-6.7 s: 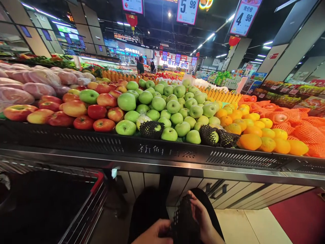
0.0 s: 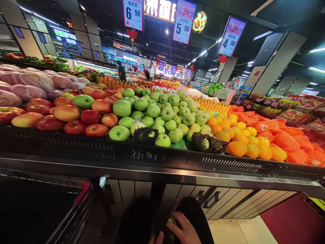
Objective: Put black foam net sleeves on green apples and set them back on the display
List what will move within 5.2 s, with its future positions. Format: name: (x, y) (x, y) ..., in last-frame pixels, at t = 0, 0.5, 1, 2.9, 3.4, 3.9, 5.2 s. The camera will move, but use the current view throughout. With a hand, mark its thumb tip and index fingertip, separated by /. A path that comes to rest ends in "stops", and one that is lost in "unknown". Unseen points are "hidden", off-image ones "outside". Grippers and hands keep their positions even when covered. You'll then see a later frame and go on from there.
black foam net sleeve: (165, 229) (165, 225) (162, 227) (183, 140) stops
green apple: (170, 226) (169, 226) (163, 229) (184, 141) stops
right hand: (170, 235)/(165, 224) (172, 239)/(171, 218) (164, 240)/(163, 210) (176, 144)/(183, 134) (176, 218)/(171, 208) (185, 221)/(184, 210) (164, 211)/(161, 209)

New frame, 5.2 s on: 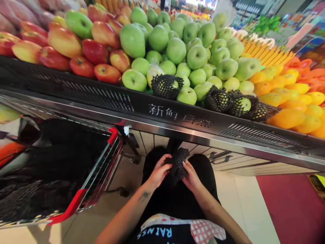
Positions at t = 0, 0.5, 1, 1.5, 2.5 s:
black foam net sleeve: (178, 165) (175, 161) (185, 164) (185, 170) (183, 171)
left hand: (173, 165)/(171, 158) (159, 164)/(161, 158) (98, 155)/(68, 148) (180, 167)/(180, 161) (176, 161)/(174, 163)
right hand: (182, 162)/(179, 160) (187, 161)/(184, 157) (192, 167)/(196, 163) (196, 180)/(196, 175) (199, 164)/(199, 163)

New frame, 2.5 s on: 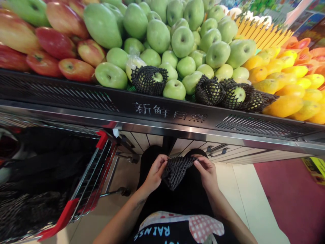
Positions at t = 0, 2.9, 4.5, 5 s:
black foam net sleeve: (177, 171) hidden (187, 167) (183, 172)
green apple: (111, 76) (171, 151) (176, 165) (179, 171)
left hand: (169, 162)/(168, 163) (174, 164)/(171, 141) (176, 171)/(178, 158) (177, 166)/(180, 160)
right hand: (193, 163)/(194, 162) (174, 198)/(164, 189) (180, 175)/(185, 167) (181, 160)/(182, 163)

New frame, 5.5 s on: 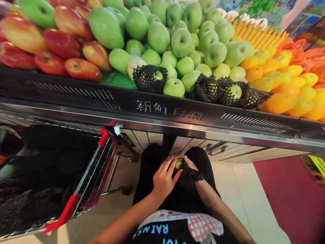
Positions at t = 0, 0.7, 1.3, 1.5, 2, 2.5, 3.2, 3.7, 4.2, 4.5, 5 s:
black foam net sleeve: (188, 174) (177, 167) (180, 166) (180, 162) (176, 166) (176, 169) (171, 161) (175, 166) (173, 164) (178, 167) (185, 162)
green apple: (179, 167) (177, 167) (180, 167) (180, 163) (176, 166) (176, 169) (171, 162) (174, 165) (174, 163) (181, 168) (186, 160)
left hand: (179, 168)/(178, 158) (172, 155)/(171, 160) (172, 171)/(173, 160) (172, 168)/(174, 160) (172, 167)/(173, 160) (167, 161)/(173, 163) (161, 158)/(168, 159) (165, 170)/(167, 160) (162, 171)/(166, 158) (170, 179)/(173, 160) (180, 178)/(175, 150)
right hand: (186, 154)/(178, 156) (183, 156)/(179, 162) (189, 154)/(186, 159) (189, 157)/(186, 155) (187, 160)/(188, 161) (183, 163)/(184, 162) (186, 160)/(182, 164) (185, 163)/(187, 164) (178, 178)/(181, 160) (175, 188)/(183, 153) (177, 172)/(190, 149)

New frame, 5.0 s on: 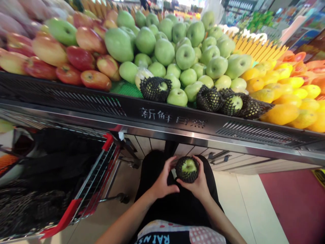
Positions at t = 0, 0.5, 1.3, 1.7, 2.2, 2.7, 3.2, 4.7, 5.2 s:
black foam net sleeve: (187, 170) (122, 118) (124, 81) stops
green apple: (188, 169) (119, 117) (123, 80) stops
black foam net sleeve: hidden hidden hidden hidden (74, 150) (158, 166) (174, 178) (204, 172) hidden
left hand: (181, 187)/(176, 157) (142, 124)/(96, 111) (134, 90)/(110, 71) (117, 124)/(92, 117) (87, 148)/(86, 153) (156, 162)/(153, 156) (168, 161)/(167, 161) (189, 103)/(169, 91) (187, 103)/(177, 93)
right hand: (178, 181)/(192, 158) (192, 168)/(198, 157) (192, 165)/(196, 159) (190, 165)/(196, 156) (190, 165)/(194, 156) (183, 167)/(182, 162) (188, 182)/(183, 177) (212, 184)/(210, 162) unknown

